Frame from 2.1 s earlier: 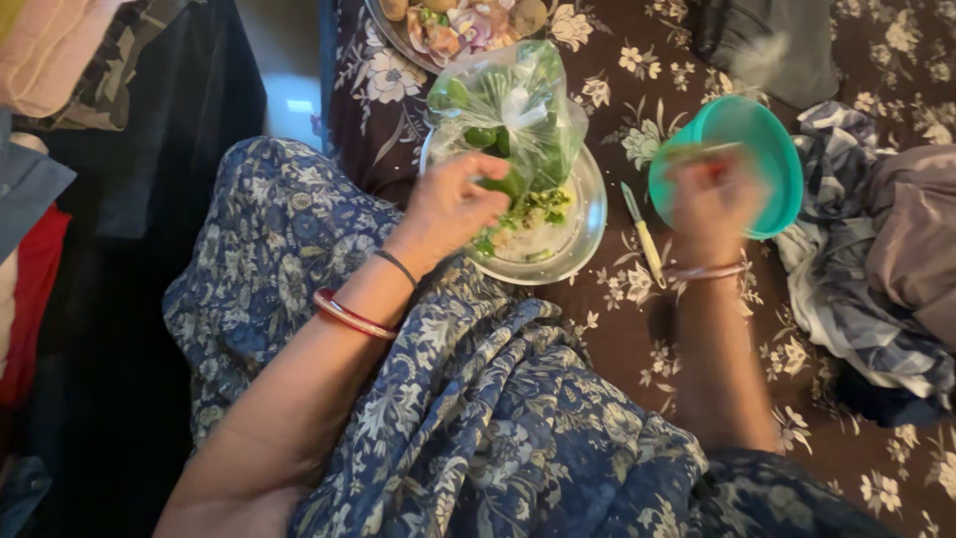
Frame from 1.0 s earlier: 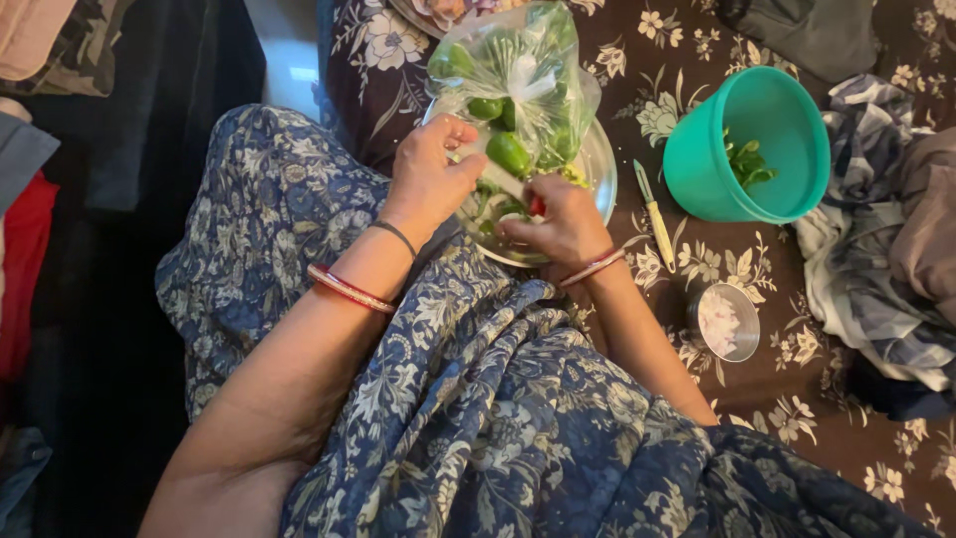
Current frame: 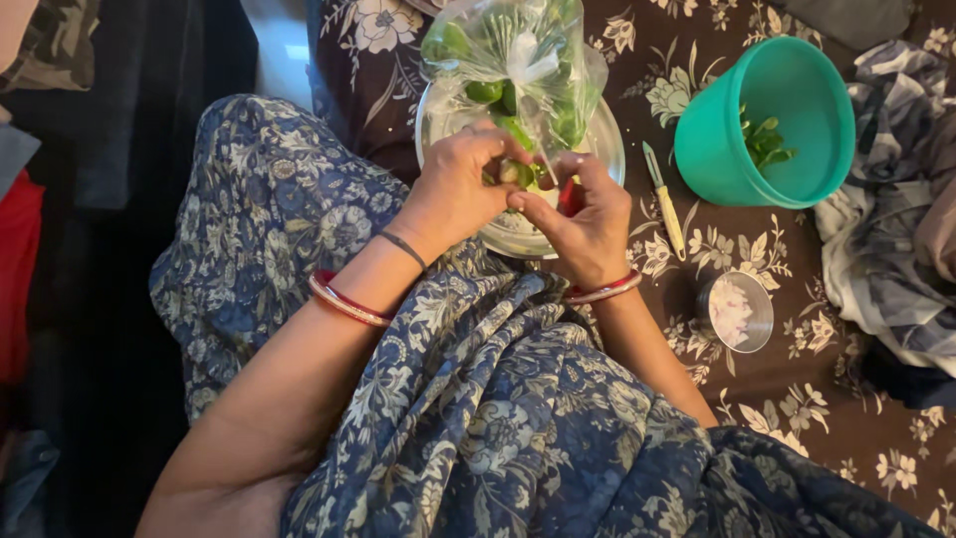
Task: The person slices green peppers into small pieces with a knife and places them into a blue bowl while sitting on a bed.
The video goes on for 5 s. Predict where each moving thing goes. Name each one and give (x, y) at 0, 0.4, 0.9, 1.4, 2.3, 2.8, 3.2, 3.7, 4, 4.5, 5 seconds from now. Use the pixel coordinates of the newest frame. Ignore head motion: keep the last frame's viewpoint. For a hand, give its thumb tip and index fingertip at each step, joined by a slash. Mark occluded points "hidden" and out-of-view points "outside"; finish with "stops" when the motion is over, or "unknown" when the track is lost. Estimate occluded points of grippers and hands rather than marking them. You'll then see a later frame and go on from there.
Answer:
red-handled knife: (553, 172) (572, 153) (578, 187) (782, 119) (506, 134) (674, 129) (588, 161) (538, 147) (544, 152) (533, 157) (515, 157)
green pepper: (514, 134) (514, 134) (514, 134) (514, 134) (514, 134) (497, 175) (564, 169) (552, 182) (560, 184) (557, 195) (546, 175)
green pepper piece with stem: (512, 173) (532, 182) (531, 184) hidden hidden hidden hidden hidden hidden hidden hidden
left hand: (520, 186)/(520, 159) (528, 193)/(524, 176) (507, 188)/(526, 170) (490, 151)/(506, 136) (474, 144)/(475, 137) (494, 196)/(489, 158) (537, 211)/(554, 150) (511, 173)/(526, 176) (511, 186)/(527, 160) (504, 186)/(526, 178) (509, 181)/(514, 150)
right hand: (516, 198)/(545, 166) (542, 187)/(541, 181) (563, 183)/(565, 192) (739, 129)/(738, 132) (527, 186)/(530, 146) (662, 147)/(641, 157) (568, 201)/(572, 207) (502, 225)/(540, 217) (510, 224)/(544, 205) (508, 226)/(524, 190) (525, 202)/(509, 216)

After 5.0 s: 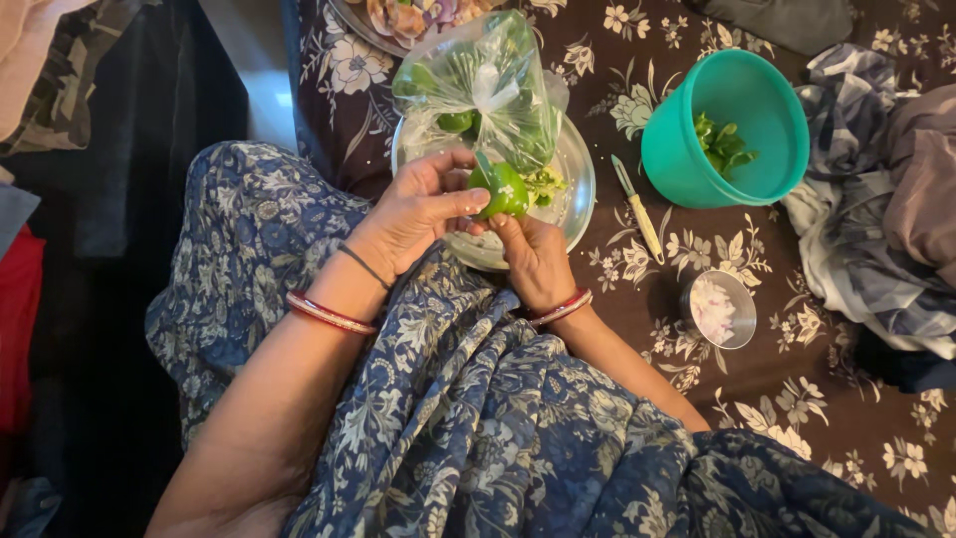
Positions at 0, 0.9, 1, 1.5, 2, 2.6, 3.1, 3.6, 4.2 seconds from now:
red-handled knife: (487, 173) (510, 220) (512, 222) (518, 239) (541, 191) (525, 185) (557, 161) (557, 163) (547, 167)
green pepper: (497, 191) (493, 183) (494, 184) (492, 187) (499, 186) (494, 192) (486, 192) (485, 201) (484, 209)
left hand: (480, 197)/(483, 167) (498, 197)/(490, 161) (499, 200)/(495, 165) (496, 202)/(487, 160) (489, 189)/(485, 160) (513, 212)/(487, 191) (472, 178)/(478, 183) (472, 181)/(485, 183) (478, 178)/(488, 192)
right hand: (499, 216)/(488, 229) (526, 192)/(521, 255) (527, 191)/(523, 253) (530, 196)/(522, 251) (517, 208)/(530, 217) (514, 202)/(530, 191) (518, 185)/(511, 184) (525, 198)/(524, 197) (523, 212)/(517, 206)

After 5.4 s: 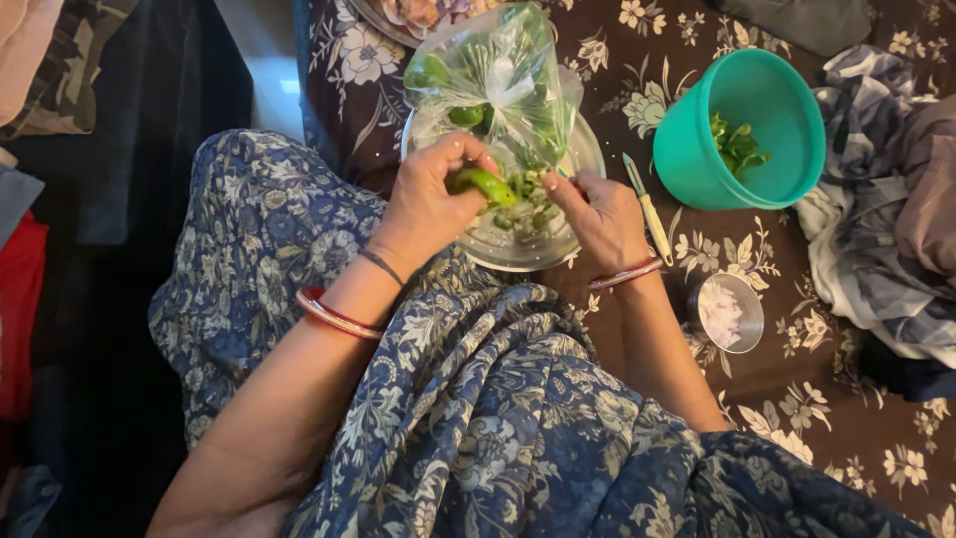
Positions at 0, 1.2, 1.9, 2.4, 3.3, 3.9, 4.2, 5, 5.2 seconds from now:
red-handled knife: (560, 167) (487, 180) (554, 153) (762, 48) (481, 153) (551, 150) (560, 167) (571, 144) (525, 144)
green pepper: (485, 187) (481, 181) (452, 166) (691, 104) (729, 135) stops
green pepper half: hidden hidden (431, 212) (431, 212) (431, 212) (471, 186) (494, 170) (507, 179) (500, 178)
left hand: (489, 187)/(490, 164) (480, 174)/(488, 169) (462, 166)/(475, 137) (459, 151)/(460, 124) (440, 131)/(435, 120) (481, 206)/(470, 156) (488, 186)/(481, 144) (494, 191)/(510, 150) (492, 191)/(506, 159)
right hand: (553, 182)/(558, 204) (483, 210)/(496, 208) (546, 178)/(555, 183) (710, 115)/(717, 103) (477, 197)/(497, 189) (528, 198)/(541, 201) (530, 193)/(535, 195) (524, 169)/(545, 171) (509, 186)/(538, 189)

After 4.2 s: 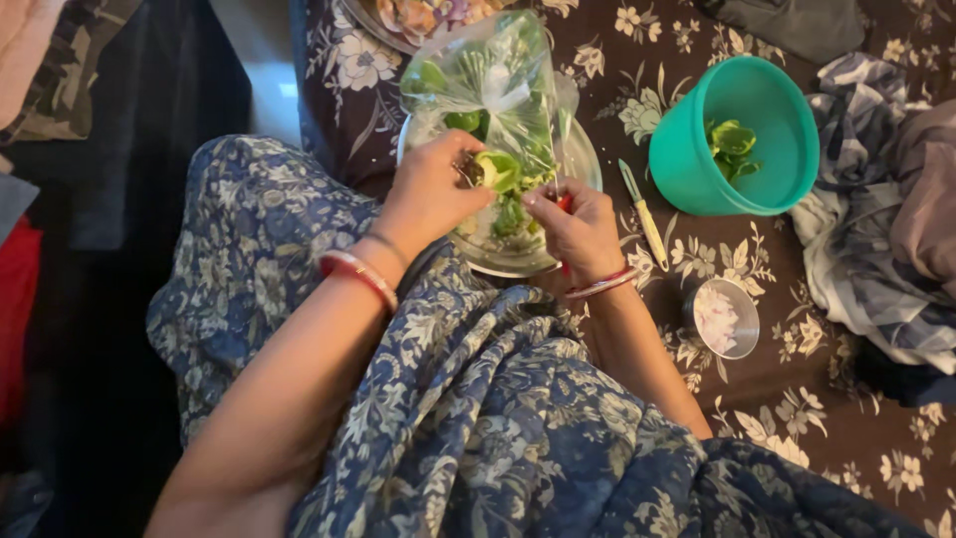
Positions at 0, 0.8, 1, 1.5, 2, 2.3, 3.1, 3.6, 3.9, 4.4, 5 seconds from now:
red-handled knife: (559, 172) (569, 149) (524, 150) (494, 157) (544, 196) (554, 185) (545, 192) (541, 186) (558, 190) (555, 161) (797, 85)
green pepper half: (497, 170) (510, 178) (503, 178) (492, 182) (484, 185) (488, 190) (471, 196) (477, 200) (471, 202) (479, 178) (746, 123)
left hand: (488, 190)/(482, 149) (494, 194)/(510, 155) (493, 195)/(506, 164) (506, 199)/(477, 189) (474, 177)/(480, 168) (488, 191)/(489, 170) (478, 190)/(473, 179) (481, 191)/(477, 185) (488, 185)/(475, 174) (473, 186)/(484, 147) (453, 156)/(456, 133)
right hand: (530, 197)/(535, 199) (524, 173)/(544, 175) (509, 190)/(537, 193) (501, 199)/(511, 194) (522, 182)/(515, 175) (532, 183)/(522, 172) (518, 187)/(510, 181) (514, 200)/(511, 189) (539, 175)/(535, 175) (520, 180)/(521, 172) (760, 113)/(790, 115)

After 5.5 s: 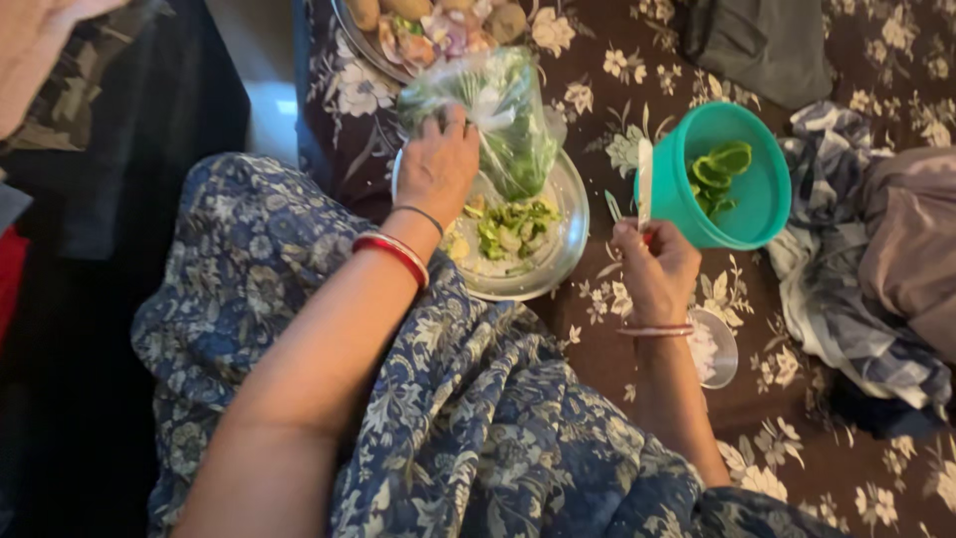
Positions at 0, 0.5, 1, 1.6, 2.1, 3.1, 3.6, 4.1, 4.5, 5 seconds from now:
red-handled knife: (645, 194) (621, 187) (572, 185) (540, 191) (530, 192) (511, 195) (552, 212) (779, 135) (532, 207) (520, 210)
green pepper: (486, 166) (506, 185) (527, 204) (532, 225) (514, 220) (496, 207) (501, 210) (480, 195) (492, 197) (494, 209)
left hand: (459, 149)/(461, 136) (473, 188)/(479, 164) (515, 218)/(526, 175) (511, 230)/(526, 206) (502, 218)/(507, 211) (504, 224)/(496, 216) (482, 204)/(487, 197) (472, 200)/(487, 175) (489, 215)/(482, 179) (489, 216)/(479, 205)
right hand: (622, 226)/(625, 226) (604, 212)/(605, 226) (548, 224)/(561, 232) (512, 253)/(515, 212) (514, 233)/(501, 257) (509, 233)/(522, 202) (530, 221)/(528, 216) (749, 170)/(765, 162) (500, 219)/(514, 202) (500, 227)/(512, 212)

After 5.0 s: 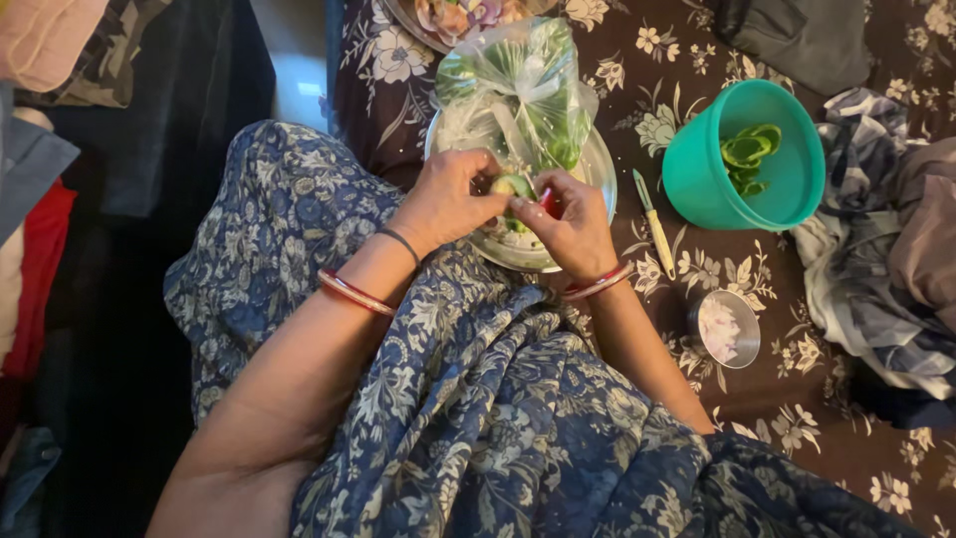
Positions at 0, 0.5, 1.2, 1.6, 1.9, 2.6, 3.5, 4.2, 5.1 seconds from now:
red-handled knife: (538, 190) (563, 191) (556, 183) (840, 103) (737, 126) (546, 167) (826, 120) (590, 147) (586, 152)
green pepper: (511, 188) (518, 185) (512, 180) (489, 176) (493, 183) (506, 197) hidden hidden hidden
left hand: (506, 196)/(495, 183) (494, 192)/(509, 174) (499, 182)/(507, 164) (487, 187)/(504, 161) (505, 206)/(505, 172) (508, 213)/(513, 186) (482, 147)/(493, 138) (507, 162)/(507, 116) (525, 160)/(525, 172)
right hand: (517, 207)/(530, 192) (536, 194)/(543, 181) (526, 189)/(537, 177) (760, 123)/(790, 118) (640, 166)/(652, 157) (521, 206)/(523, 198) (791, 147)/(793, 163) (559, 164)/(571, 148) (561, 190)/(583, 197)

